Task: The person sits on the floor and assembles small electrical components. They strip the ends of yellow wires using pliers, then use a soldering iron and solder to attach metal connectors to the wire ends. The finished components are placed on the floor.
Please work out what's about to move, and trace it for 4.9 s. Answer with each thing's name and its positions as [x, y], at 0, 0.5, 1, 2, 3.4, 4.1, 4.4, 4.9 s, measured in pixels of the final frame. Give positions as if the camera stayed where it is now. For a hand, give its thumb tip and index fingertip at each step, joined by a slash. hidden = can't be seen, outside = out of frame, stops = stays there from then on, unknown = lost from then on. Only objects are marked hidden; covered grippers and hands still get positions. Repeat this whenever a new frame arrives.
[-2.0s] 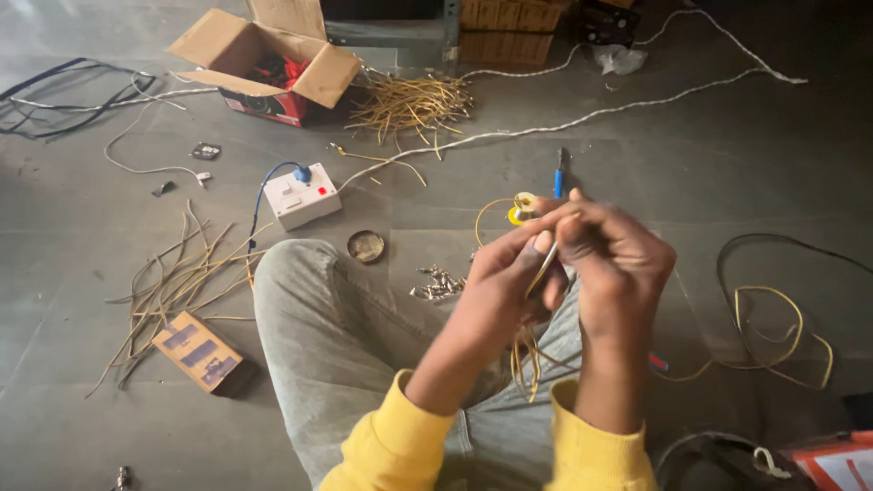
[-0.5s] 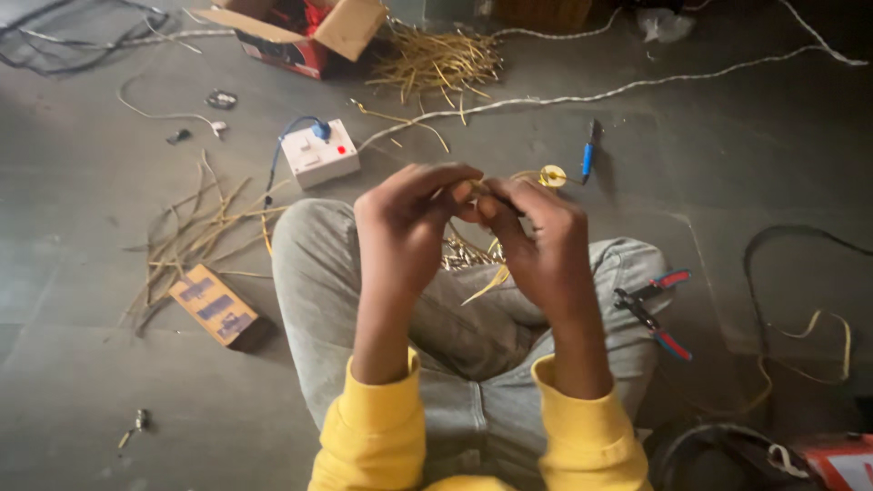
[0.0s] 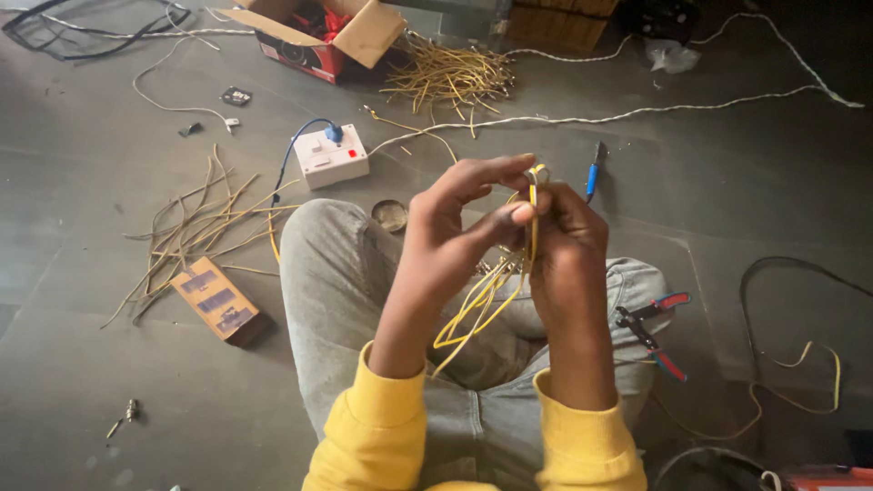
bundle of folded yellow wire: [507, 266] [515, 273] [525, 293] [424, 205] [425, 196] [569, 249] [600, 240] [590, 210]
left hand: [525, 212]/[526, 157] [524, 200]/[536, 180] [530, 218]/[548, 191] [305, 152]/[316, 141] [285, 152]/[295, 144] [562, 228]/[570, 187] [599, 242]/[588, 239] [576, 211]/[567, 219]
right hand: [534, 202]/[523, 199] [536, 206]/[530, 213] [533, 218]/[517, 210] [538, 256]/[525, 238] [569, 235]/[560, 219] [613, 257]/[617, 244] [619, 233]/[626, 219] [613, 229]/[629, 225]

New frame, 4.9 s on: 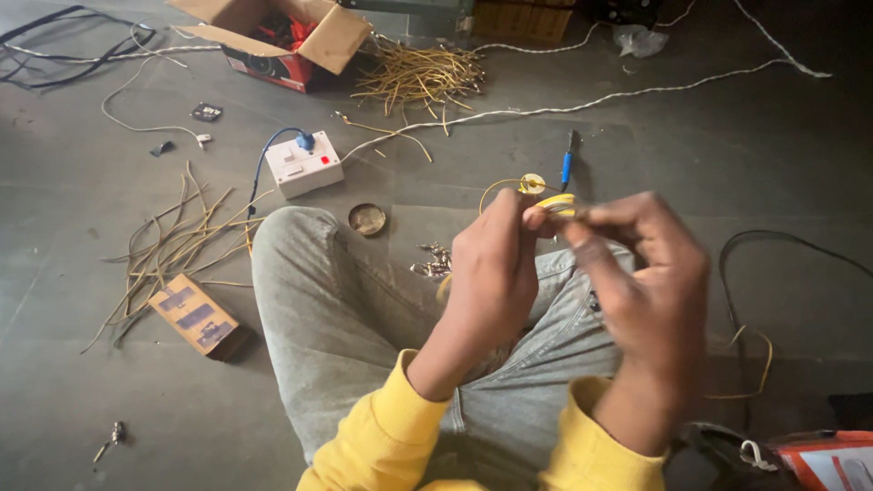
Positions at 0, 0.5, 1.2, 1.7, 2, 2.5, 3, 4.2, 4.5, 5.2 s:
bundle of folded yellow wire: [550, 209] [558, 230] [610, 239] [576, 208] [484, 231] [486, 261] [466, 284] [469, 285] [471, 291] [464, 296]
left hand: [536, 211]/[529, 220] [539, 219]/[566, 220] [524, 261]/[529, 287] [429, 198]/[439, 191] [432, 210]/[437, 200] [460, 226]/[452, 188] [452, 225]/[458, 189] [459, 214]/[451, 183] [461, 214]/[458, 186] [469, 216]/[452, 199]
right hand: [574, 226]/[589, 221] [573, 237]/[548, 193] [743, 210]/[755, 211] [770, 209]/[765, 209] [617, 188]/[624, 160] [490, 198]/[481, 195] [493, 204]/[466, 217] [494, 206]/[468, 221] [488, 210]/[462, 225] [483, 209]/[462, 216]

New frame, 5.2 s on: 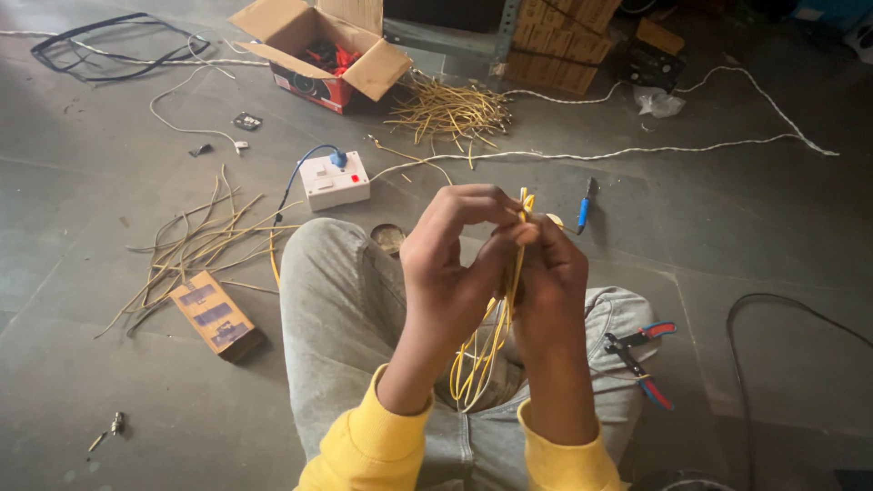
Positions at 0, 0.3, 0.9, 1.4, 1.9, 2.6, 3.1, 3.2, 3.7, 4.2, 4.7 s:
bundle of folded yellow wire: [502, 307] [501, 308] [497, 306] [495, 307] [507, 317] [397, 261] [398, 244] [401, 239] [479, 226] [448, 301] [549, 239]
left hand: [519, 230]/[508, 212] [520, 225]/[519, 203] [490, 213]/[472, 202] [509, 233]/[518, 198] [504, 242]/[526, 215] [287, 178]/[310, 186] [225, 203]/[241, 205] [222, 205]/[243, 204] [364, 176]/[335, 161] [562, 262]/[551, 254] [538, 234]/[536, 252]
right hand: [526, 227]/[502, 232] [525, 224]/[504, 227] [513, 226]/[488, 244] [522, 224]/[501, 240] [509, 242]/[486, 242] [431, 293]/[432, 278] [513, 263]/[508, 247] [521, 255]/[522, 238] [585, 244]/[595, 235] [571, 264]/[591, 216] [576, 264]/[581, 256]

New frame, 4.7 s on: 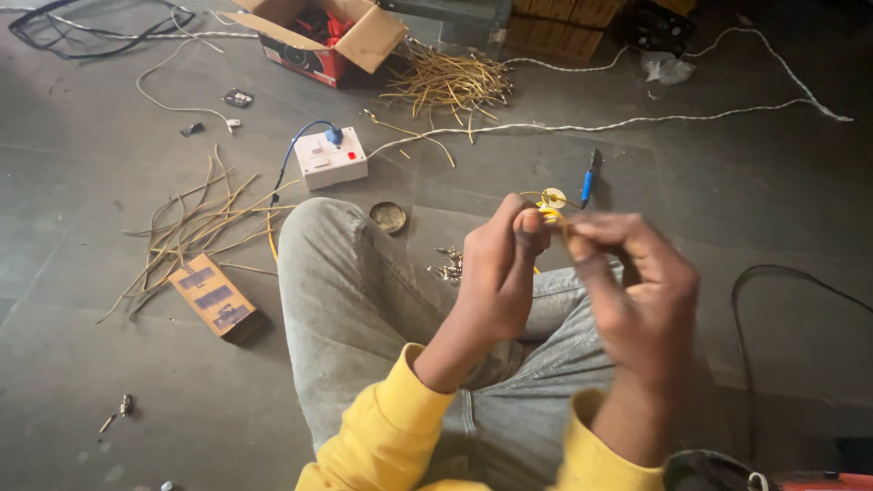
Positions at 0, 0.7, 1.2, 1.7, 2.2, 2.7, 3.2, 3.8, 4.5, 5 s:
bundle of folded yellow wire: [548, 218] [561, 245] [566, 258] [614, 229] [665, 191] [564, 157] [554, 256] [536, 258] [531, 259] [521, 254]
left hand: [536, 214]/[535, 232] [544, 224]/[576, 222] [555, 228]/[587, 245] [613, 237]/[600, 279] [495, 225]/[512, 221] [492, 115]/[490, 108] [596, 144]/[600, 140] [565, 171]/[565, 159] [576, 166]/[580, 133] [550, 161]/[555, 144]
right hand: [576, 243]/[581, 235] [574, 253]/[562, 222] [581, 250]/[563, 211] [684, 182]/[692, 170] [836, 154]/outside [700, 209]/[702, 187] [574, 182]/[565, 169] [575, 175]/[557, 177] [556, 192]/[535, 203] [534, 199]/[519, 183]

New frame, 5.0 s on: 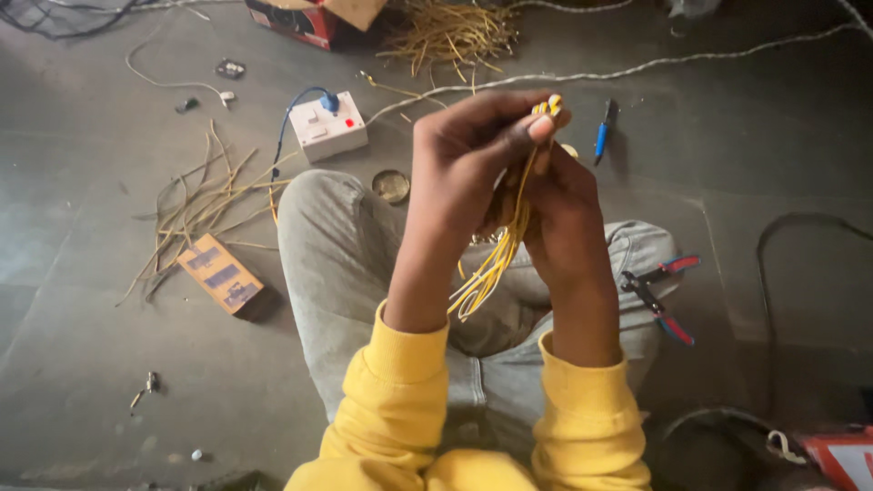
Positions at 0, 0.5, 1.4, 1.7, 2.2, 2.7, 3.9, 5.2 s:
bundle of folded yellow wire: [516, 225] [538, 143] [450, 238] [392, 248] [331, 230] [410, 274] [501, 246] [499, 250]
black pliers with red and blue handles: [651, 291] [651, 291] [635, 288] [633, 288] [633, 284] [525, 276] [534, 268] [580, 278]
left hand: [542, 121]/[548, 101] [497, 125]/[487, 104] [470, 128]/[491, 132] [492, 159]/[503, 176] [423, 185]/[442, 186] [507, 263]/[568, 234] [514, 257]/[507, 267] [510, 266]/[505, 272]
right hand: [530, 164]/[513, 147] [539, 150]/[529, 162] [611, 238]/[638, 221] [614, 288]/[650, 287] [617, 279]/[626, 269] [505, 276]/[500, 268] [509, 265]/[503, 249] [547, 258]/[533, 255]

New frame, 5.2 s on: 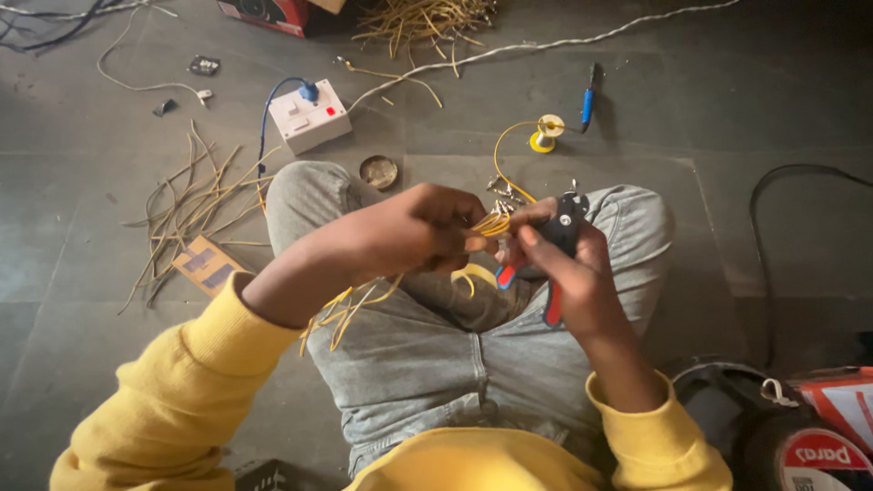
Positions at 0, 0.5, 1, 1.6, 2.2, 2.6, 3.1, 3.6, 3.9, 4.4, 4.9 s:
bundle of folded yellow wire: [477, 229] [399, 275] [407, 279] [509, 239] [523, 269] [526, 277] [530, 271] [512, 264] [512, 258] [500, 259] [509, 281]
black pliers with red and blue handles: [554, 248] [545, 269] [567, 260] [522, 276] [541, 295] [544, 301] [545, 299] [607, 263] [600, 261] [545, 296] [549, 302]
left hand: [488, 244]/[485, 250] [487, 205]/[493, 224] [494, 207]/[491, 230] [497, 242]/[512, 228] [493, 275]/[528, 247] [503, 278]/[530, 261] [502, 270]/[536, 249] [499, 260]/[512, 231] [513, 259]/[515, 235] [500, 249]/[506, 231] [514, 275]/[514, 250]
right hand: [525, 233]/[512, 230] [515, 249]/[509, 254] [518, 231]/[531, 226] [503, 298]/[478, 262] [500, 309]/[486, 283] [495, 314]/[501, 285] [489, 310]/[503, 282] [553, 271]/[549, 258] [557, 258]/[548, 249] [505, 295]/[504, 272] [515, 310]/[502, 267]

